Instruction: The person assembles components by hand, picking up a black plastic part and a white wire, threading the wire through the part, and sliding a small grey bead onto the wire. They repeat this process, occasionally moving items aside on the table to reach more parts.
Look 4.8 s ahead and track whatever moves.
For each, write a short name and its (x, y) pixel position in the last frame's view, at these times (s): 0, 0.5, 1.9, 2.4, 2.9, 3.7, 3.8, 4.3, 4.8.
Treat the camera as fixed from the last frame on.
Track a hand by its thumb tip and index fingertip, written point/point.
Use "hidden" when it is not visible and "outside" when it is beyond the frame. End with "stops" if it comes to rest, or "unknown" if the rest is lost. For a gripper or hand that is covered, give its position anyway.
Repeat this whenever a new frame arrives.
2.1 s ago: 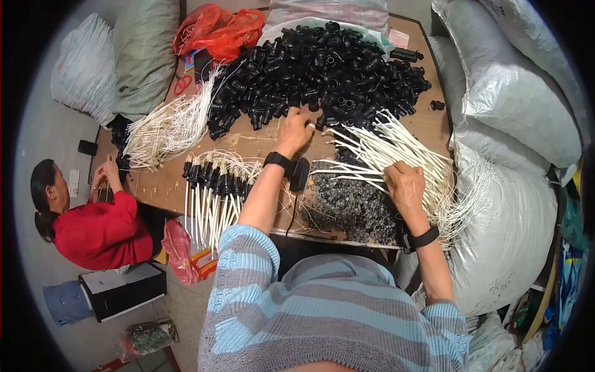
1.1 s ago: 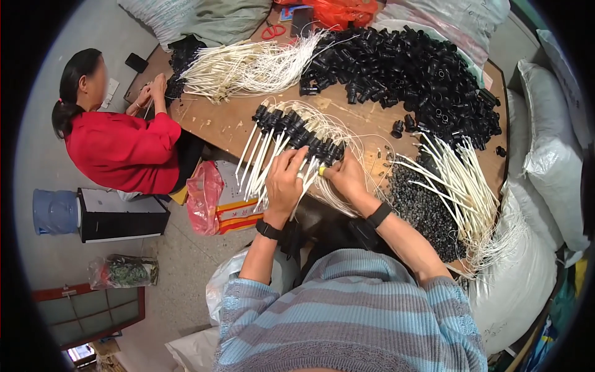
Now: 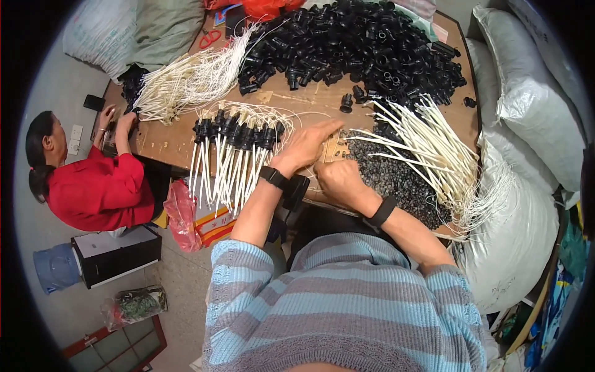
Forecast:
black plastic fitting: (346, 103) (346, 103) (335, 140) (337, 171) (336, 179) (334, 170) (352, 170) (358, 176) (361, 185)
white wire with beige tip: hidden hidden (384, 148) (367, 179) (378, 185) (349, 156) (364, 152) (374, 167) (381, 176)
left hand: (317, 138)/(337, 121) (295, 158)/(304, 147) (330, 150)/(340, 135) (329, 178)/(343, 159) (327, 176)/(341, 168) (336, 177)/(338, 168) (356, 173)/(362, 165) (350, 182)/(359, 166) (352, 192)/(365, 177)
right hand: (325, 175)/(327, 176) (391, 163)/(394, 157) (406, 176)/(403, 162) (390, 194)/(382, 182) (404, 190)/(405, 164) (447, 177)/(437, 176) (387, 197)/(382, 187) (383, 188)/(380, 178) (377, 192)/(374, 185)

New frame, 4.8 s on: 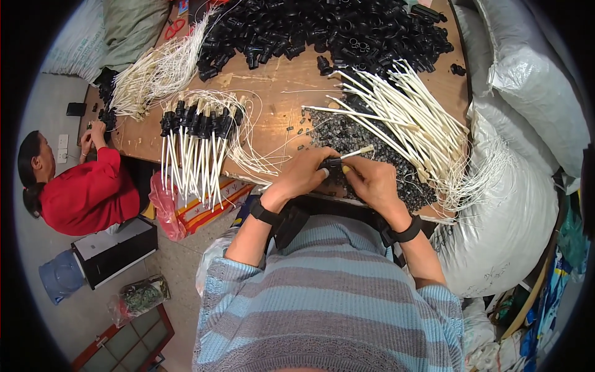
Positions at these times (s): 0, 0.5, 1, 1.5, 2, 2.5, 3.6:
black plastic fitting: (331, 164) (335, 175) (339, 186) (343, 176) (348, 166) hidden (343, 162)
white wire with beige tip: (353, 153) (377, 163) (317, 205) (366, 161) (319, 179) (280, 174) (274, 182)
left hand: (322, 172)/(336, 154) (331, 168)/(333, 164) (285, 133)/(289, 116) (327, 177)/(331, 172) (287, 128)/(293, 112) (339, 151)/(349, 132) (337, 169)/(344, 154)
right hand: (348, 172)/(344, 164) (346, 171)/(343, 164) (347, 170)/(345, 164) (344, 174)/(341, 171) (358, 160)/(356, 158) (344, 154)/(341, 152) (351, 167)/(349, 156)

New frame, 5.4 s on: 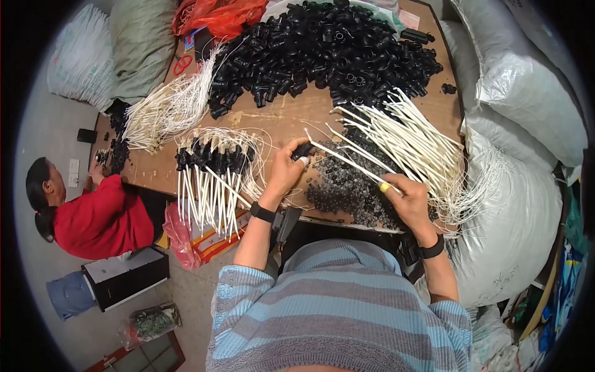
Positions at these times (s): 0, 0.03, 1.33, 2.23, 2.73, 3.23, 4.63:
black plastic fitting: (302, 151) (302, 152) (344, 221) (330, 185) (338, 191) (341, 198) (349, 198)
white wire with beige tip: (351, 164) (351, 165) (367, 217) (346, 170) (353, 182) (367, 192) (317, 210)
left hand: (305, 159)/(310, 140) (305, 160)/(310, 142) (352, 235)/(363, 214) (333, 192)/(334, 178) (327, 199)/(338, 182) (326, 207)/(347, 182) (296, 173)/(299, 169)
right hand: (384, 187)/(385, 178) (384, 189)/(384, 180) (389, 176)/(368, 163) (353, 198)/(352, 191) (352, 194)/(349, 187) (352, 203)/(343, 190) (358, 190)/(357, 187)

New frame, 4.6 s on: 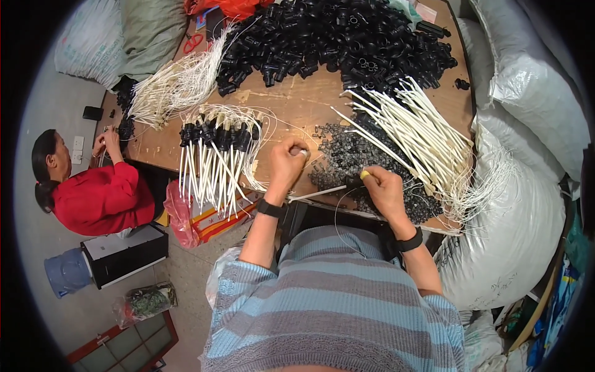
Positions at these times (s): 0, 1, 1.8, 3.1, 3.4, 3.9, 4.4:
black plastic fitting: (354, 183) (341, 173) (341, 181) hidden (266, 148) stops
white wire with beige tip: (320, 193) (286, 191) (280, 200) hidden (259, 177) stops
white wire with beige tip: hidden hidden hidden (374, 138) (385, 151) (370, 165) (376, 147)
left hand: (301, 154)/(305, 150) (339, 169)/(344, 158) (337, 185)/(343, 173) (289, 146)/(285, 126) (366, 127)/(377, 119) (340, 127)/(354, 116) (324, 138)/(332, 123)
right hand: (363, 175)/(363, 172) (358, 172)/(356, 168) (352, 187)/(347, 174) (350, 199)/(351, 186) (404, 167)/(407, 167) (401, 182)/(400, 178) (413, 174)/(409, 172)

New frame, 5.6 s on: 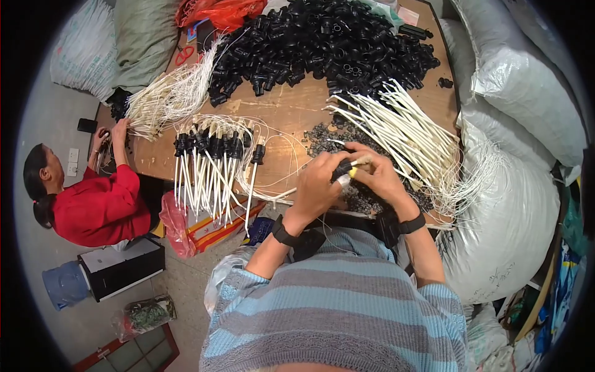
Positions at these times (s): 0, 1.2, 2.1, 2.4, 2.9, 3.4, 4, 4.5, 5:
black plastic fitting: (341, 170) (331, 169) (338, 182) (336, 177) (339, 180) (343, 186) (351, 181) (343, 175) (334, 173)
white wire with beige tip: (357, 163) (345, 154) (284, 191) (283, 181) (281, 184) (320, 196) (317, 191) (285, 178) (281, 185)
left hand: (344, 176)/(345, 155) (327, 176)/(330, 161) (328, 186)/(342, 163) (338, 181)/(341, 165) (333, 177)/(335, 170) (303, 146)/(307, 136) (311, 156)/(314, 152) (338, 173)/(342, 162) (331, 171)/(335, 164)
right hand: (353, 169)/(351, 162) (350, 183)/(347, 172) (348, 184)/(343, 173) (350, 178)/(349, 171) (350, 181)/(349, 172) (353, 178)/(352, 174) (358, 173)/(358, 171) (351, 175)/(352, 174) (350, 180)/(348, 172)

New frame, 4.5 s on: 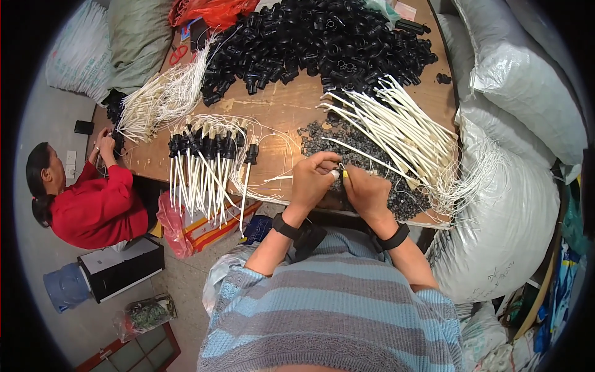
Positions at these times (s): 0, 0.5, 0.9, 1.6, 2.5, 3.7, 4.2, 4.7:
black plastic fitting: (339, 173) (330, 171) (345, 177) (344, 178) hidden (244, 158) stops
white wire with beige tip: (280, 178) (275, 185) (278, 191) (276, 179) hidden (242, 187) hidden hidden
black plastic fitting: hidden hidden hidden hidden hidden hidden (322, 126) (308, 133)
white wire with beige tip: (366, 156) (366, 156) (366, 156) (366, 156) (366, 156) (347, 141) (347, 153) (347, 153)
left hand: (334, 171)/(337, 161) (326, 170)/(330, 162) (336, 183)/(345, 167) (335, 186)/(345, 174) (256, 151)/(247, 133) (302, 127)/(309, 118) (320, 132)/(325, 119) (308, 138)/(315, 123)
right hand: (346, 173)/(348, 173) (346, 179)/(344, 171) (360, 177)/(354, 165) (348, 185)/(351, 181) (337, 195)/(336, 175) (387, 158)/(387, 151) (386, 163)/(387, 157) (377, 167)/(377, 160)

